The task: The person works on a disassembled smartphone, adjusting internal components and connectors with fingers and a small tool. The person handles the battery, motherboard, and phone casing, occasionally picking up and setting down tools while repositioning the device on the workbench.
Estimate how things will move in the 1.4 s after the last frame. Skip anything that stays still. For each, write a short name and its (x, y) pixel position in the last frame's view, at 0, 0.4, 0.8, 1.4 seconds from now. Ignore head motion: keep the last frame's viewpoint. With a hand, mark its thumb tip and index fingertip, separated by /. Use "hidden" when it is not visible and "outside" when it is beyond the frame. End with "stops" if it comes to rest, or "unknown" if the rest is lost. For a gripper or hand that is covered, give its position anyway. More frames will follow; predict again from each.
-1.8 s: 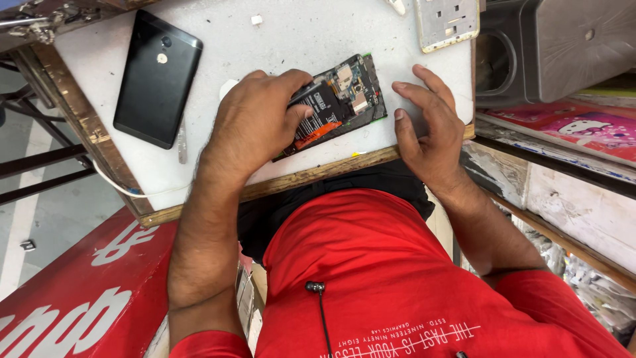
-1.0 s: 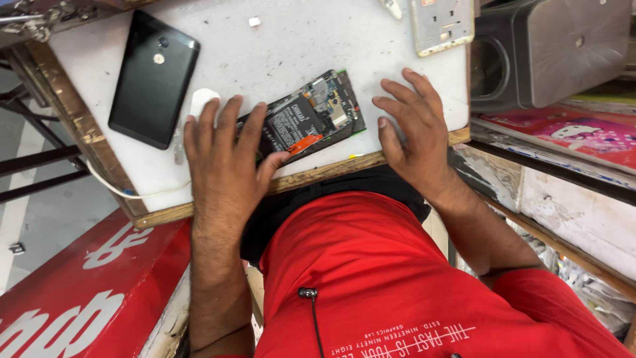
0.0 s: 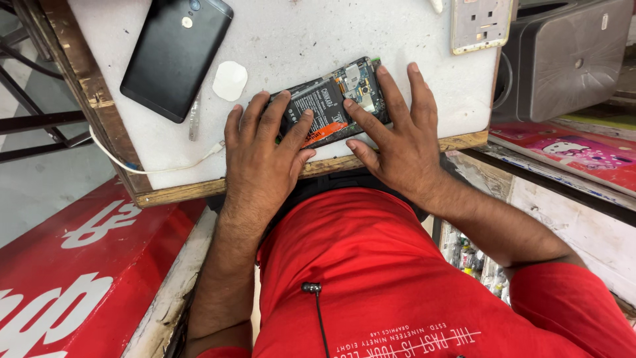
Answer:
right hand: (344, 147)/(349, 107) (366, 134)/(360, 107) (358, 144)/(357, 119) (359, 149)/(361, 122)

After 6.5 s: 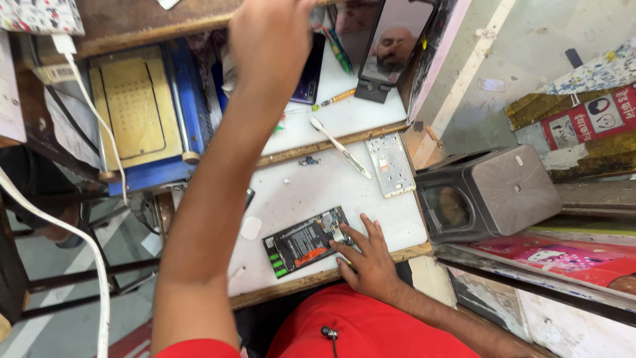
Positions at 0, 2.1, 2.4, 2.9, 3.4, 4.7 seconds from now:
left hand: outside outside (267, 4)/(279, 7) (145, 39)/outside unknown

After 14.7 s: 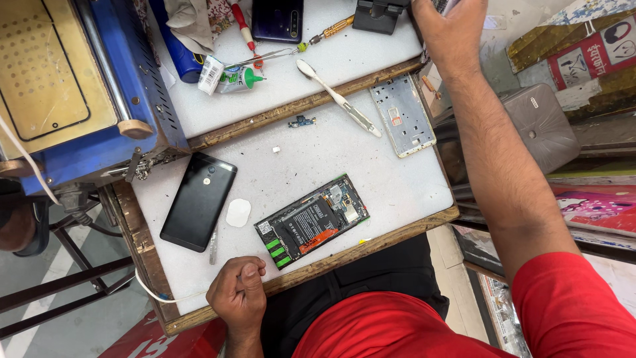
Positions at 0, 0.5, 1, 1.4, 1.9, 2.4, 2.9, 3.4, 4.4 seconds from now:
left hand: (252, 262)/(258, 266) (252, 262)/(258, 267) (250, 261)/(257, 267) (211, 257)/(216, 262) (295, 216)/(280, 182) (320, 256)/(312, 225) stops

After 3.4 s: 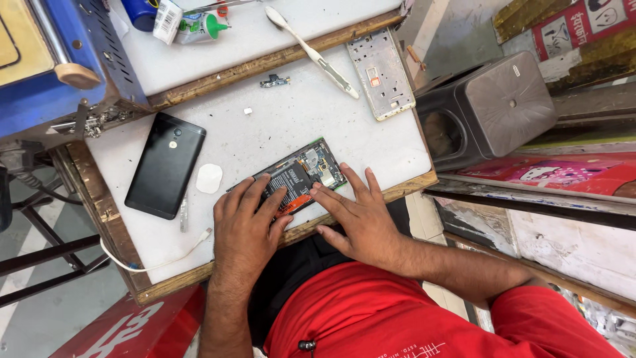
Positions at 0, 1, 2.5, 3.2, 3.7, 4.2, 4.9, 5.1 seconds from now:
left hand: (291, 221)/(283, 189) (290, 222)/(280, 191) (331, 234)/(318, 191) (339, 224)/(313, 181) (332, 223)/(306, 177) (309, 213)/(298, 188) (228, 219)/(224, 223) (209, 220)/(204, 222)
right hand: (322, 231)/(314, 191) (319, 229)/(314, 192) (349, 197)/(340, 172) (336, 204)/(334, 180) (333, 214)/(327, 184) (324, 218)/(322, 183) (330, 212)/(323, 181) (329, 212)/(321, 183)

